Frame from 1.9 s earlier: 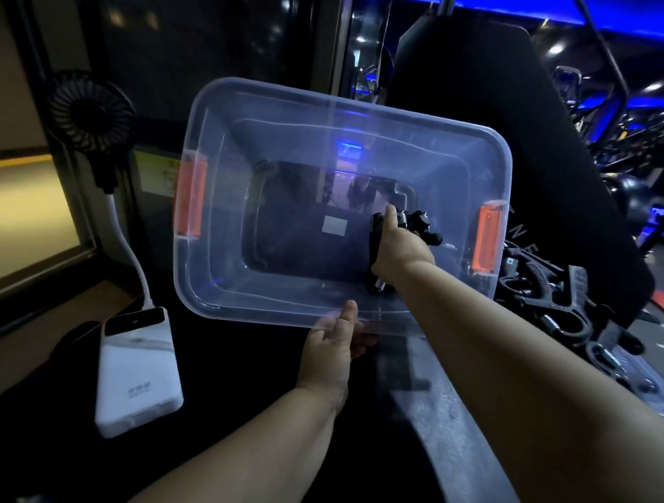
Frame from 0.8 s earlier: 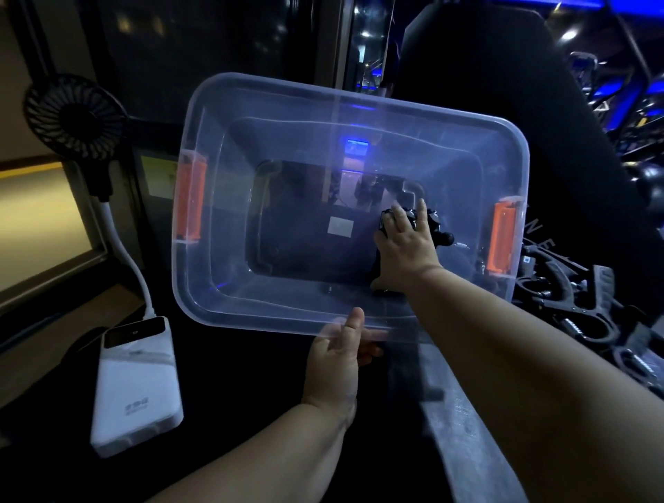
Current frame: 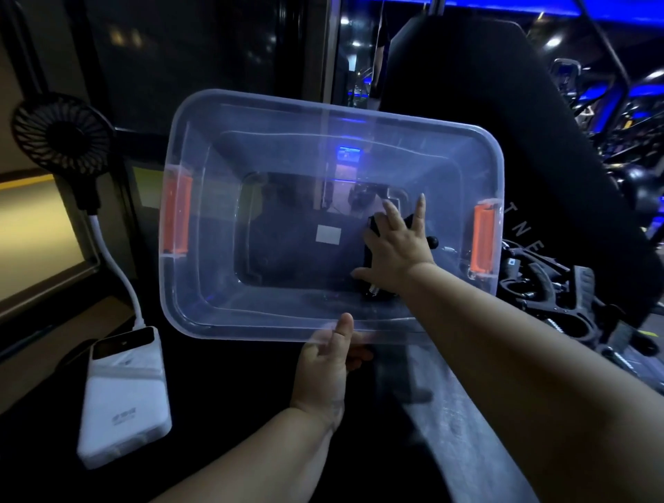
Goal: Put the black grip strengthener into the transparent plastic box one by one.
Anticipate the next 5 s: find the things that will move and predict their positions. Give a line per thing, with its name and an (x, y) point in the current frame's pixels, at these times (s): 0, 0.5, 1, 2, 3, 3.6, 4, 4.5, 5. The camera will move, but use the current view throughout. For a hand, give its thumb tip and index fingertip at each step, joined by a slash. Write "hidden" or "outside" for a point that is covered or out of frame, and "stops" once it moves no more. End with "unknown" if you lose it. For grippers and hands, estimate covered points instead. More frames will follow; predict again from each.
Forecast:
black grip strengthener: hidden hidden (508, 323) (515, 330) (496, 376) (483, 367) (475, 372) (470, 373) (469, 351)
left hand: (349, 313)/(366, 332) (356, 320)/(385, 338) stops
right hand: (350, 268)/(368, 228) (502, 253)/(508, 243) (498, 288)/(478, 294) (533, 282)/(477, 302) (515, 333)/(493, 308) (485, 317)/(489, 308) (465, 331)/(492, 335) (443, 372)/(456, 317) (470, 352)/(465, 281)

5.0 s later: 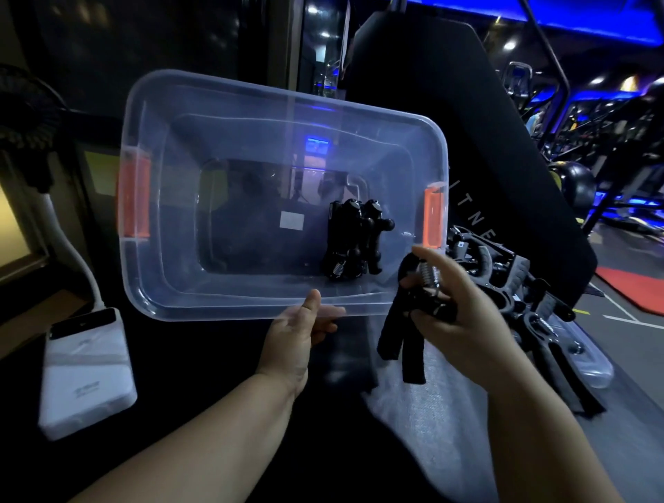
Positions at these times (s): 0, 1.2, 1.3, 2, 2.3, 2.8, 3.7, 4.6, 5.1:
black grip strengthener: (413, 313) (329, 239) stops
right hand: (416, 316)/(409, 251) (316, 239)/(322, 198) (314, 238)/(319, 200) (319, 240)/(321, 199) (318, 240)/(321, 197) (331, 227)/(348, 193) (464, 297)/(491, 276) (516, 295)/(523, 289) (519, 289)/(528, 277)

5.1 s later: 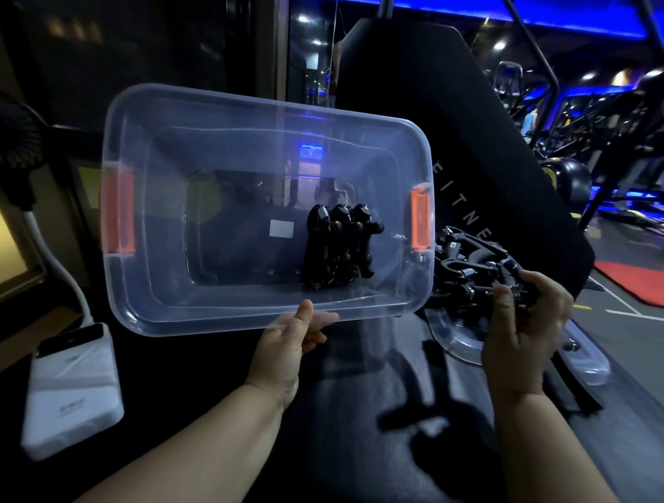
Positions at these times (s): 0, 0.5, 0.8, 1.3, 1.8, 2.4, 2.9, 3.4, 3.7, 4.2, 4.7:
black grip strengthener: (486, 301) (444, 319) (417, 329) (401, 331) (408, 338) (402, 343) (383, 340) (381, 336) (378, 298) (329, 253) (305, 248)
left hand: (310, 303)/(335, 318) (310, 302)/(336, 318) (310, 303)/(335, 318) (310, 302)/(334, 317) (310, 302)/(335, 318) (312, 301)/(331, 317) (313, 302)/(311, 318) (316, 304)/(313, 315) stops
right hand: (506, 288)/(516, 275) (468, 286)/(472, 287) (444, 289)/(444, 291) (394, 320)/(424, 306) (406, 325)/(414, 306) (388, 351)/(396, 332) (387, 321)/(405, 323) (393, 321)/(386, 308) (404, 276)/(404, 266) (334, 235)/(342, 229) (307, 236)/(320, 221)

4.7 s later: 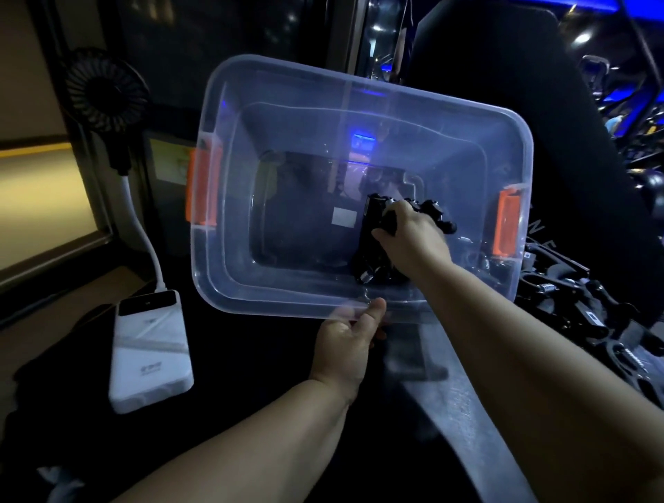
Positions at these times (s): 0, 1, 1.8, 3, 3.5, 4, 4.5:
black grip strengthener: (635, 373) (635, 373) (635, 373) (583, 356) (545, 356) (487, 347) (469, 337)
right hand: (376, 228)/(391, 215) (387, 213)/(406, 197) (535, 303)/(555, 292) (540, 349)/(609, 327) (502, 344)/(548, 331) (461, 337)/(480, 305) (462, 314)/(445, 272)

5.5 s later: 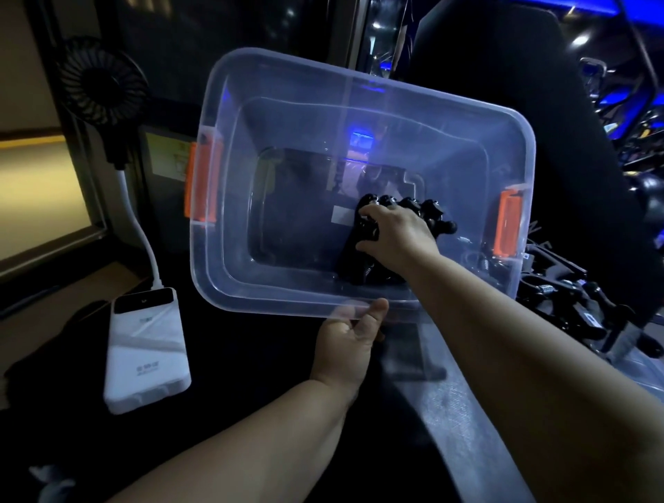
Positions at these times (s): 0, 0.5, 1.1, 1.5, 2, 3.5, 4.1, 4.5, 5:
black grip strengthener: hidden hidden hidden hidden (544, 307) (534, 311) (525, 320) (657, 251) (409, 220)
left hand: (381, 298)/(379, 314) (385, 297)/(380, 311) (382, 298)/(385, 310) (384, 301)/(390, 313) (385, 300)/(394, 317) (385, 301)/(392, 316) (385, 301)/(390, 315) (384, 301)/(391, 314) (364, 293)/(394, 316)
right hand: (358, 243)/(362, 207) (356, 235)/(357, 201) (418, 237)/(432, 216) (531, 280)/(536, 267) (520, 290)/(536, 283) (495, 314)/(539, 306) (495, 319)/(522, 306) (635, 265)/outside (411, 233)/(452, 181)

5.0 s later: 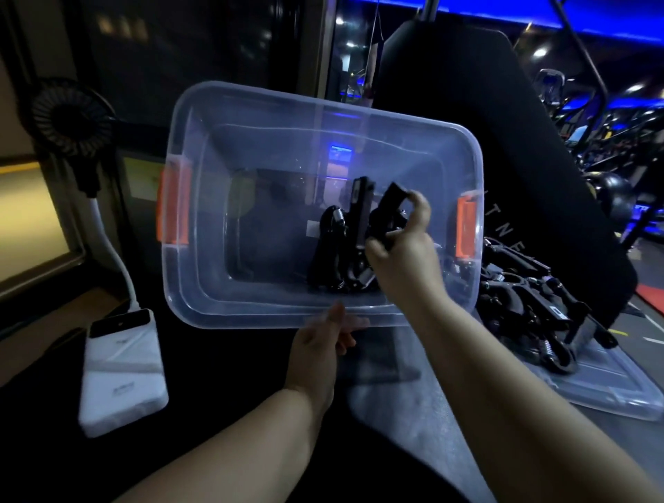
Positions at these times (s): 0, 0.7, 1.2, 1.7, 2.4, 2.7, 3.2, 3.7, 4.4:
black grip strengthener: (371, 230) (320, 246) (316, 249) stops
black grip strengthener: hidden hidden hidden hidden hidden (534, 325) (534, 325) (532, 319) (508, 322)
left hand: (335, 301)/(363, 321) (317, 305)/(335, 312) (323, 293)/(332, 322) (319, 298)/(333, 330) (320, 295)/(346, 318) (321, 297)/(360, 321) stops
right hand: (375, 242)/(409, 192) (324, 246)/(330, 208) (306, 255)/(325, 212) (305, 286)/(320, 206) (351, 243)/(370, 221) (440, 265)/(446, 259) (500, 301)/(530, 295) (504, 301)/(528, 302) (495, 313)/(492, 315)

